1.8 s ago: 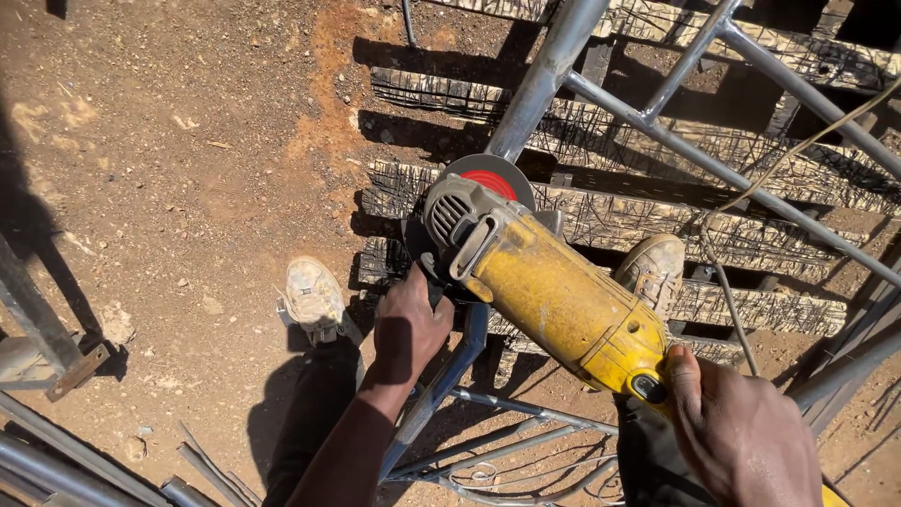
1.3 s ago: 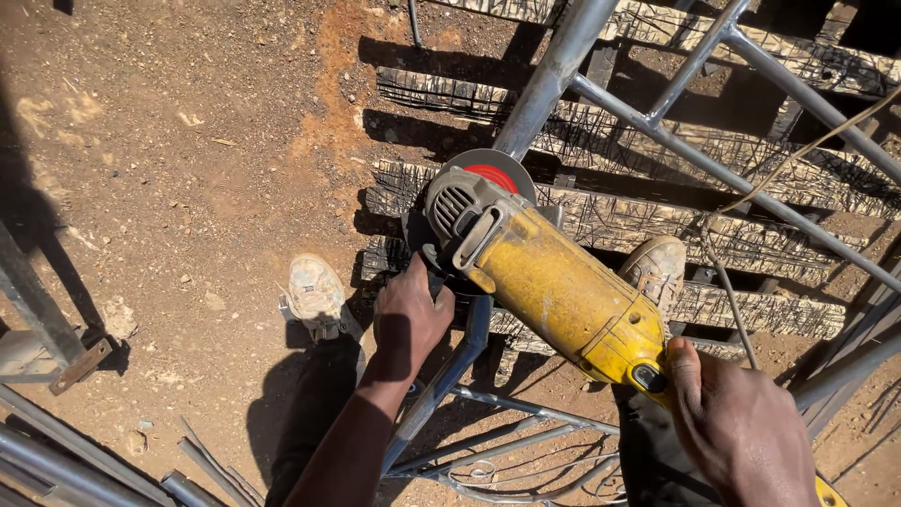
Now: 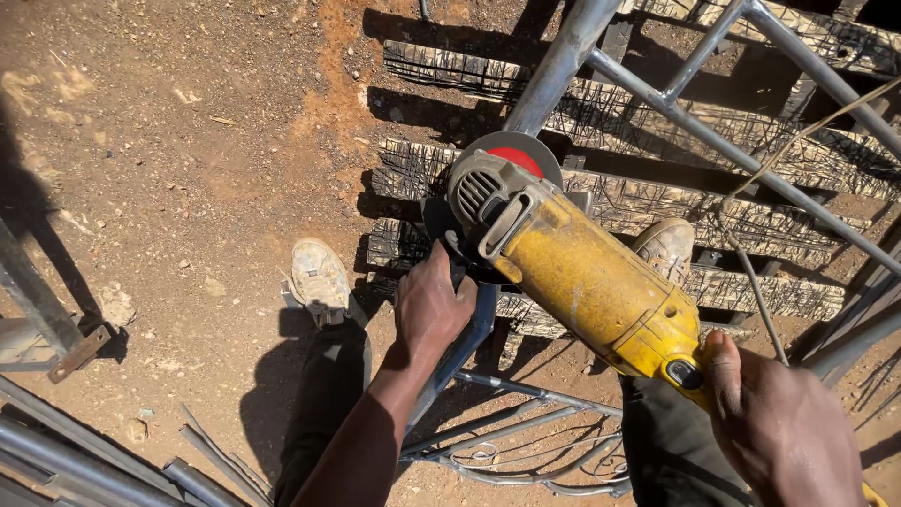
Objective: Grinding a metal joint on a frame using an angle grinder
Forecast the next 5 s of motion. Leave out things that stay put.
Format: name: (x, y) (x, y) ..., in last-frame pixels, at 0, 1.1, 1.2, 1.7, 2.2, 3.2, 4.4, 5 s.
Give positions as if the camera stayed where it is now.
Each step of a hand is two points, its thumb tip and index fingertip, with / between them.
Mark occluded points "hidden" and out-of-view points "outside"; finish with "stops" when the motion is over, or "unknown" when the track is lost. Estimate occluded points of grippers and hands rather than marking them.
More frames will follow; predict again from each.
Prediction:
yellow angle grinder: (577, 273) (541, 233) (536, 236) (525, 235) (525, 230) (525, 239) (569, 269) (580, 269)
left hand: (464, 277)/(455, 241) (436, 248)/(409, 217) (433, 247)/(403, 218) (425, 245)/(403, 234) (426, 244)/(400, 229) (430, 249)/(402, 234) (464, 275)/(443, 252) (471, 276)/(444, 257)
right hand: (713, 337)/(733, 409) (667, 287)/(690, 354) (661, 288)/(689, 355) (655, 287)/(686, 366) (653, 288)/(684, 359) (656, 293)/(686, 362) (702, 328)/(734, 388) (696, 324)/(712, 379)

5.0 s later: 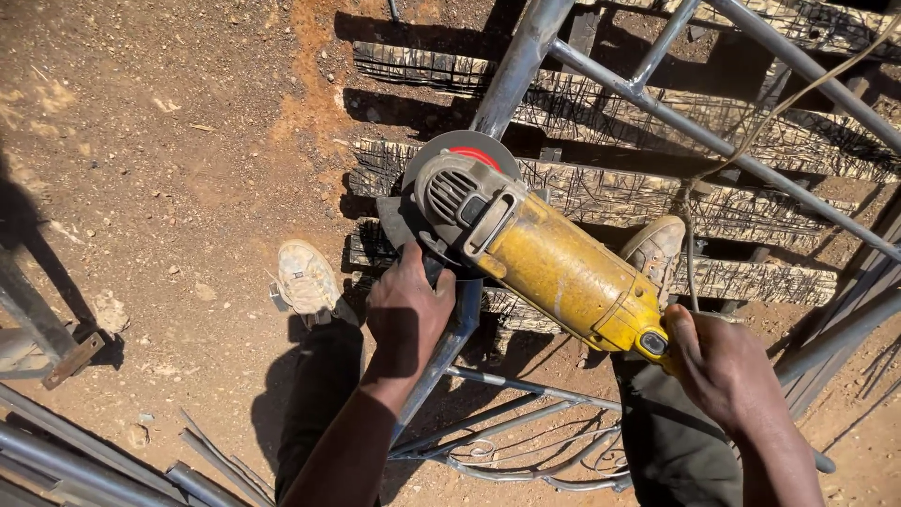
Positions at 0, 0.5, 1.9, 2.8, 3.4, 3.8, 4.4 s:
left hand: (445, 274)/(419, 256) (460, 275)/(427, 250) (458, 282)/(429, 247) (450, 275)/(424, 253) (463, 293)/(452, 274) (461, 284)/(438, 252) (454, 277)/(435, 259)
right hand: (668, 314)/(687, 368) (683, 315)/(707, 372) (687, 320)/(709, 369) (676, 314)/(698, 360) (689, 321)/(711, 362) (689, 320)/(711, 369) (673, 314)/(690, 379)

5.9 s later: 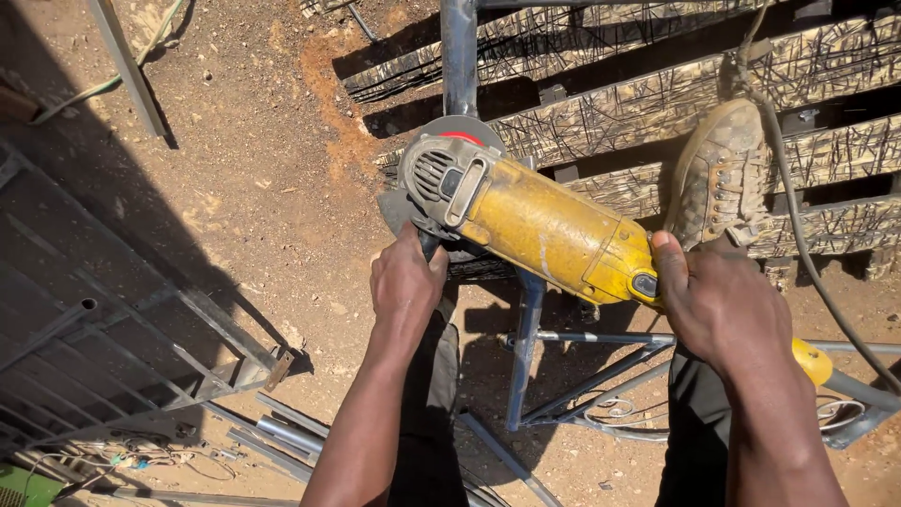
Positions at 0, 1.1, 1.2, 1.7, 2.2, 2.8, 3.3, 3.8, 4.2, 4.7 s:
yellow angle grinder: (532, 225) (542, 215) (541, 215) (540, 212) (504, 212) (506, 219) (545, 230) (576, 227) (613, 228) (630, 237)
left hand: (438, 250)/(415, 239) (446, 246)/(422, 234) (447, 241)/(420, 220) (446, 242)/(422, 225) (425, 241)/(407, 219) (427, 250)/(408, 230) (454, 259)/(420, 233) (474, 257)/(451, 243) (477, 243)/(474, 226) (486, 214)/(494, 216)
right hand: (660, 233)/(692, 288) (682, 232)/(708, 291) (681, 230)/(709, 287) (682, 231)/(711, 289) (638, 236)/(674, 304) (639, 237)/(677, 306) (690, 243)/(711, 276) (719, 241)/(741, 297) (725, 248)/(717, 303) (742, 270)/(701, 275)

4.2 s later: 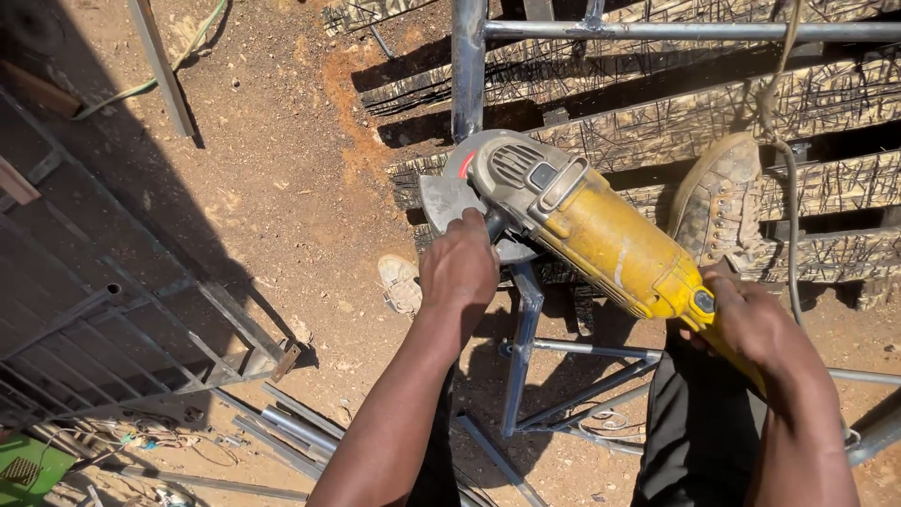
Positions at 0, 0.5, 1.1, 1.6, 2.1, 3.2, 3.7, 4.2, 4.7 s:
yellow angle grinder: (605, 239) (622, 249) (620, 244) (621, 233) (628, 223) stops
left hand: (477, 247)/(476, 231) (488, 220)/(496, 222) (492, 215)/(496, 221) (488, 194)/(506, 200) (495, 181)/(502, 185) (504, 187)/(497, 173) (517, 163)/(502, 170) (515, 153)/(491, 157) (509, 164)/(497, 173)
right hand: (710, 265)/(701, 316) (724, 286)/(688, 289) (721, 289)/(679, 311) (740, 259)/(715, 288) (728, 252)/(687, 309) (744, 259)/(711, 296) (743, 256)/(709, 299) (747, 252)/(706, 298) (732, 261)/(695, 310)

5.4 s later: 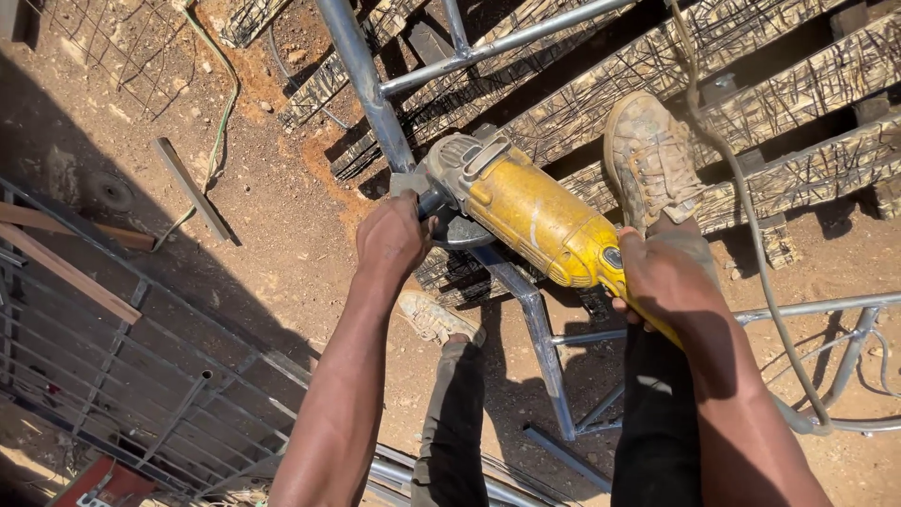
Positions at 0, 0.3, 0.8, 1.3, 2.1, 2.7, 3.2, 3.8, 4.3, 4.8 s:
yellow angle grinder: (527, 215) (544, 229) (533, 213) (526, 208) (525, 215) (530, 217) (529, 220) (513, 246) (494, 250) (452, 256)
left hand: (430, 225)/(415, 203) (437, 214)/(432, 226) (434, 213)/(418, 208) (433, 211)/(416, 205) (436, 214)/(418, 205) (436, 213)/(419, 208) (433, 222)/(413, 218) (425, 271)/(413, 260) (438, 282)/(422, 272) (439, 287)/(421, 268)
right hand: (644, 240)/(642, 281) (640, 235)/(636, 266) (625, 228)/(617, 287) (628, 261)/(636, 272) (619, 275)/(633, 281) (626, 234)/(616, 291) (628, 253)/(636, 274) (614, 253)/(633, 292) (600, 276)/(634, 293) (479, 279)/(548, 322)

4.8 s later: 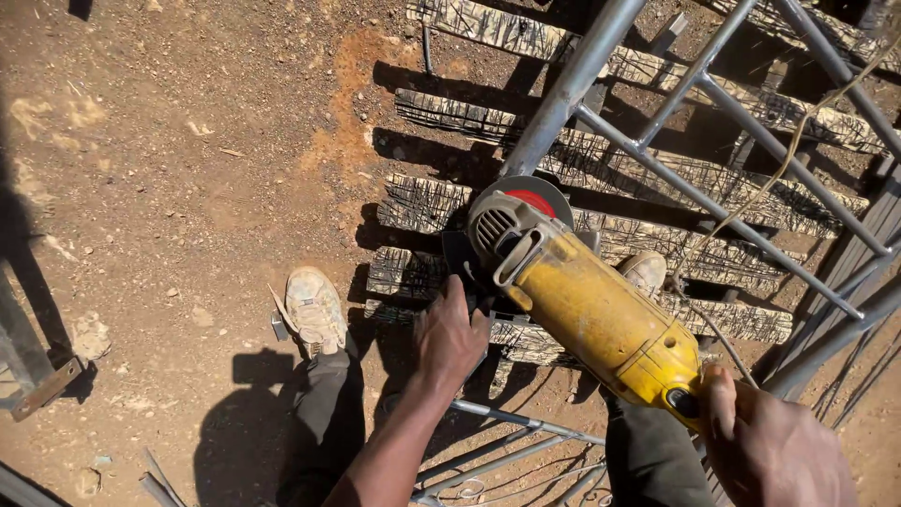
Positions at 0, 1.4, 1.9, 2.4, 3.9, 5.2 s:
yellow angle grinder: (581, 306) (551, 276) (544, 283) (540, 278) (558, 272) (566, 316)
left hand: (476, 312)/(456, 278) (456, 294)/(442, 271) (451, 302)/(441, 287) (433, 291)/(431, 283) (464, 285)/(448, 274) (459, 318)/(458, 311)
right hand: (712, 366)/(722, 428) (656, 325)/(721, 439) (642, 341)/(687, 435) (633, 344)/(659, 414) (665, 340)/(687, 412) (680, 376)/(701, 451)

